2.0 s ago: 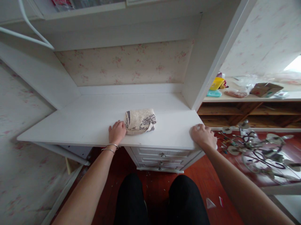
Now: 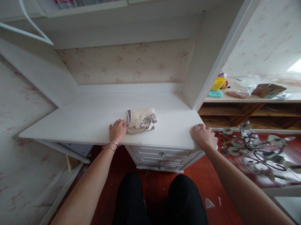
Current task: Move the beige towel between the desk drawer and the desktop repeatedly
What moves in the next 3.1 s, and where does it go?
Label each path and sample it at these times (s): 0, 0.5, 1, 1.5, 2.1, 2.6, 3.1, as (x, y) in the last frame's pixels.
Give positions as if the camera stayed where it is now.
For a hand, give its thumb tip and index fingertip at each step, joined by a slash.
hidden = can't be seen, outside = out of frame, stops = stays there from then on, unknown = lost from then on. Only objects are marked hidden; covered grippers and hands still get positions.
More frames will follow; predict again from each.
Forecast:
left hand: (124, 123)/(125, 122) (124, 122)/(125, 122) (124, 123)/(125, 122) (123, 122)/(125, 124) (160, 163)/(161, 156) (164, 160)/(167, 155) (168, 166)/(167, 167)

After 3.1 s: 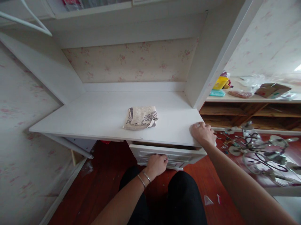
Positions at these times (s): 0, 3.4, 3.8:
beige patterned towel: (142, 117) (175, 158) (177, 164)
white-fronted wooden desk drawer: (166, 152) hidden (169, 192)
right hand: (197, 124)/(200, 125) (171, 172)/(167, 156) (176, 173)/(173, 164)

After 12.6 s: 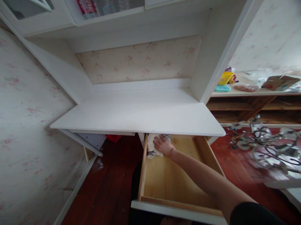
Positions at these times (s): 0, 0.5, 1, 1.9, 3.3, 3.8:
beige patterned towel: (157, 144) (189, 145) (182, 157) (162, 195) (148, 145) (148, 192)
white-fronted wooden desk drawer: hidden hidden (179, 175) (180, 169) hidden (180, 169)
right hand: (157, 147)/(153, 147) (187, 148)/(183, 147) unknown

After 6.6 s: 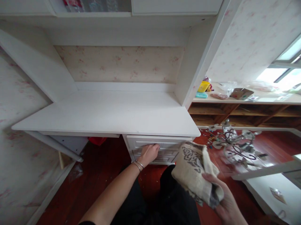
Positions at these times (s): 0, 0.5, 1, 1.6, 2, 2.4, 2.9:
beige patterned towel: (196, 171) (181, 159) (170, 148) (168, 148) (170, 149) (171, 144) (157, 140)
left hand: (158, 147)/(158, 150) (151, 142)/(155, 138) (123, 120)/(122, 118) stops
right hand: (201, 175)/(198, 167) (184, 162)/(187, 157) (169, 143)/(171, 144) (167, 147)/(168, 145) (175, 148)/(174, 146) (177, 141)/(178, 138) (160, 138)/(160, 135)

